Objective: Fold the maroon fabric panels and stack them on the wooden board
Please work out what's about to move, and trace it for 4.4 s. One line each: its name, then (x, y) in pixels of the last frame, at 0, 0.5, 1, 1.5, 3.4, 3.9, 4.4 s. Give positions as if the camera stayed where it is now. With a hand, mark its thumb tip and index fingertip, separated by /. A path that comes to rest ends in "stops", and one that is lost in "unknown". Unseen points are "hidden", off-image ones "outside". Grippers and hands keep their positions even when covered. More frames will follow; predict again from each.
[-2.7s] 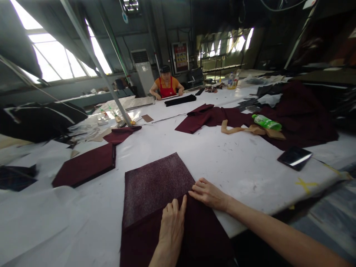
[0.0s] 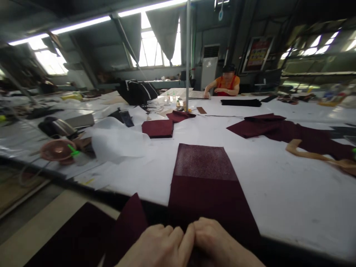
maroon fabric panel: (161, 241) outside outside outside (36, 266) (73, 211) (93, 203)
right hand: (191, 253)/(189, 257) (149, 243)/(140, 225) unknown

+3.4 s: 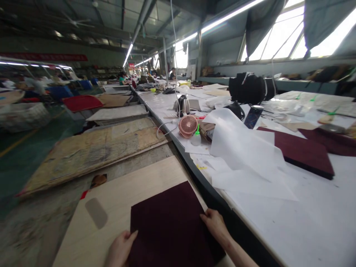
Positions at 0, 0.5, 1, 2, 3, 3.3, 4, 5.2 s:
maroon fabric panel: (171, 228) (215, 211) (232, 219) stops
right hand: (203, 215)/(207, 221) (223, 255)/(225, 239) unknown

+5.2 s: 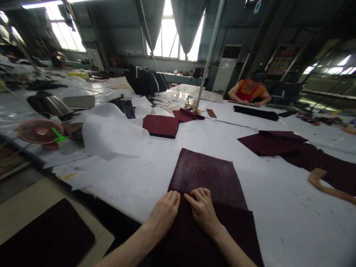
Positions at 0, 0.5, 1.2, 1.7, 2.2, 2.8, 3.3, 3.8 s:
maroon fabric panel: (203, 237) (205, 239) (208, 242) (214, 245) (214, 243) (216, 242) (216, 245) (207, 243)
left hand: (174, 204)/(181, 194) (177, 205)/(187, 194) (189, 209)/(200, 199) (200, 213)/(213, 204) (212, 216)/(225, 208) (223, 215)/(238, 213) (216, 214)/(229, 209) (177, 209)/(180, 198)
right hand: (191, 200)/(183, 194) (205, 204)/(197, 197) (222, 210)/(214, 204) (236, 216)/(227, 208) (245, 220)/(239, 211) (258, 225)/(250, 216) (245, 224)/(241, 214) (247, 223)/(245, 215)

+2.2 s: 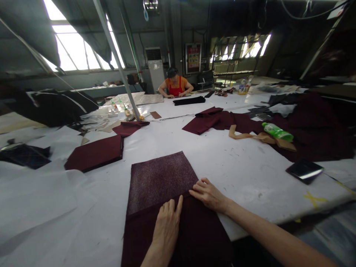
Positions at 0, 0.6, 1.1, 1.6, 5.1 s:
maroon fabric panel: (177, 237) (179, 234) (179, 237) (172, 242) hidden
left hand: (171, 214)/(180, 197) (180, 205)/(192, 193) (174, 209)/(184, 195) (135, 236)/(136, 221) unknown
right hand: (194, 196)/(189, 192) (204, 193)/(198, 190) (194, 200)/(190, 194) (196, 198)/(194, 192) unknown

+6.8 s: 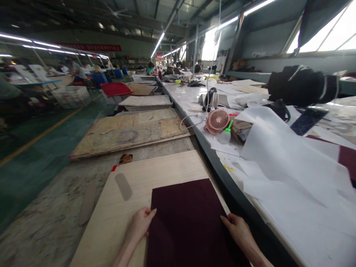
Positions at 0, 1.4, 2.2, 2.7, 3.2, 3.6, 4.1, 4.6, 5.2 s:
maroon fabric panel: (189, 226) (202, 222) outside hidden hidden hidden hidden hidden hidden

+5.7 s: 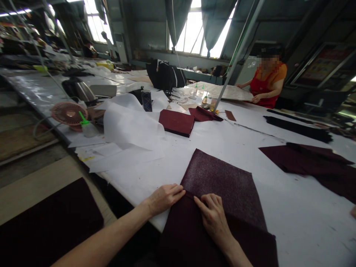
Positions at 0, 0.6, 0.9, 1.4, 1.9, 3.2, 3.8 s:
maroon fabric panel: (214, 241) (215, 241) (218, 246) (217, 254) (218, 254) (231, 264) (232, 265)
left hand: (180, 196)/(187, 194) (179, 196)/(186, 193) (181, 197)/(191, 191) (183, 205)/(194, 196) (188, 208)/(201, 199) (216, 224)/(230, 218) (232, 232)/(249, 227)
right hand: (203, 205)/(193, 197) (202, 205)/(193, 198) (202, 205)/(194, 198) (209, 208)/(201, 200) (220, 215)/(213, 207) (254, 235)/(244, 224) (269, 244)/(259, 232)

